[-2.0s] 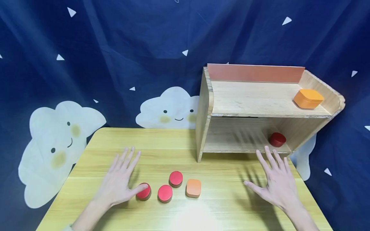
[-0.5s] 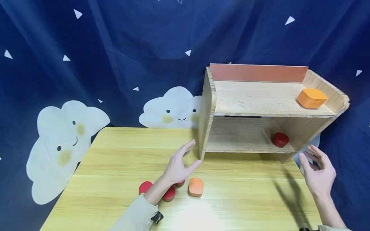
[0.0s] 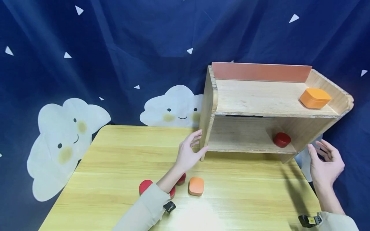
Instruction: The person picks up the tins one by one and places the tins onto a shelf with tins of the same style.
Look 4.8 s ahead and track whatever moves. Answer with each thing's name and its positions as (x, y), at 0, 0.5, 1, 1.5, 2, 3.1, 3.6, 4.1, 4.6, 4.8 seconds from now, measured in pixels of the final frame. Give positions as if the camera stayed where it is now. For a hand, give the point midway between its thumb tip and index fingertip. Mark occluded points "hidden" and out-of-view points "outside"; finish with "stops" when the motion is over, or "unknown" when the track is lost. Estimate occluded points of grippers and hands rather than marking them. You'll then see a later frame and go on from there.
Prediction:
wooden two-tier shelf: (266, 112) (266, 112) (266, 112) (266, 112) (266, 112) (264, 112) (264, 112) (258, 113) (251, 112) (248, 112)
left hand: (205, 139) (209, 130) (209, 129) (208, 129) (208, 129) (208, 129) (207, 130) (202, 130) (194, 130) (191, 130)
right hand: (317, 143) (318, 137) (317, 135) (317, 134) (317, 134) (317, 135) (316, 135) (310, 135) (304, 136) (301, 136)

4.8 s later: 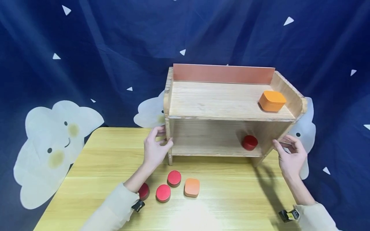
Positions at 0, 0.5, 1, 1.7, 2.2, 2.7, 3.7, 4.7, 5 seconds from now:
wooden two-tier shelf: (228, 115) (219, 115) (210, 114) (197, 113) (192, 112) (189, 112) stops
left hand: (168, 134) (158, 135) (150, 134) (138, 133) (134, 131) (132, 132) (128, 144) (134, 173) (137, 181)
right hand: (279, 139) (269, 138) (261, 136) (249, 135) (245, 134) (242, 133) stops

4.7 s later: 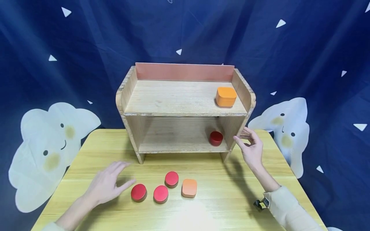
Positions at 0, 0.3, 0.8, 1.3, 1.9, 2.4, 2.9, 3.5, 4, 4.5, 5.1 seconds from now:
round red tin: (139, 192) (139, 192) (139, 192) (139, 192) (138, 192) (138, 189) (141, 181) (155, 175) (168, 167) (175, 156) (188, 150)
left hand: (132, 174) (134, 182) (138, 192) (139, 194) (138, 196) (137, 192) (140, 183) (154, 176) (167, 168) (175, 158) (187, 152)

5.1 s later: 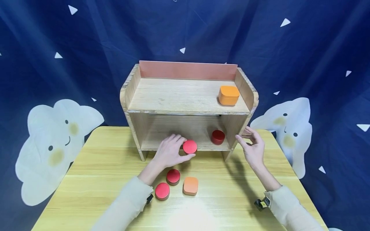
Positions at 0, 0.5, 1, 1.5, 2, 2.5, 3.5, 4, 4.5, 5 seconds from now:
round red tin: (190, 148) (199, 144) (202, 142) (203, 140) stops
left hand: (189, 150) (197, 147) (201, 144) (201, 141) (201, 140) (195, 145) (175, 166) (167, 178) (163, 190) (163, 193)

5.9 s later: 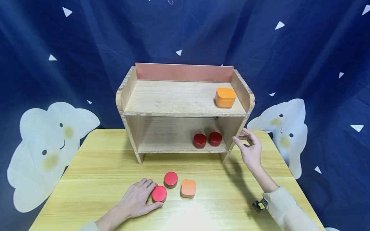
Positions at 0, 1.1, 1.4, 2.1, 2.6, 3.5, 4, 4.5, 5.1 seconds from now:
round red tin: (159, 194) (156, 186) (157, 182) (166, 170) (170, 163) (180, 156) (183, 151) (184, 147) (184, 144)
left hand: (159, 198) (156, 189) (157, 185) (166, 173) (170, 165) (178, 158) (182, 153) (183, 150) (183, 147)

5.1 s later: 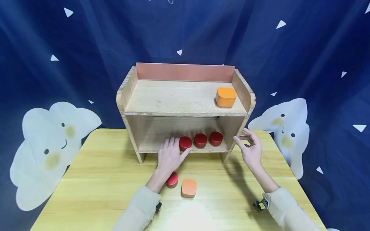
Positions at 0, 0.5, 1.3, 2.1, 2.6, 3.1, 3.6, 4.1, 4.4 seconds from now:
left hand: (184, 147) (184, 145) (182, 144) (174, 153) (173, 165) (171, 177) (171, 180) stops

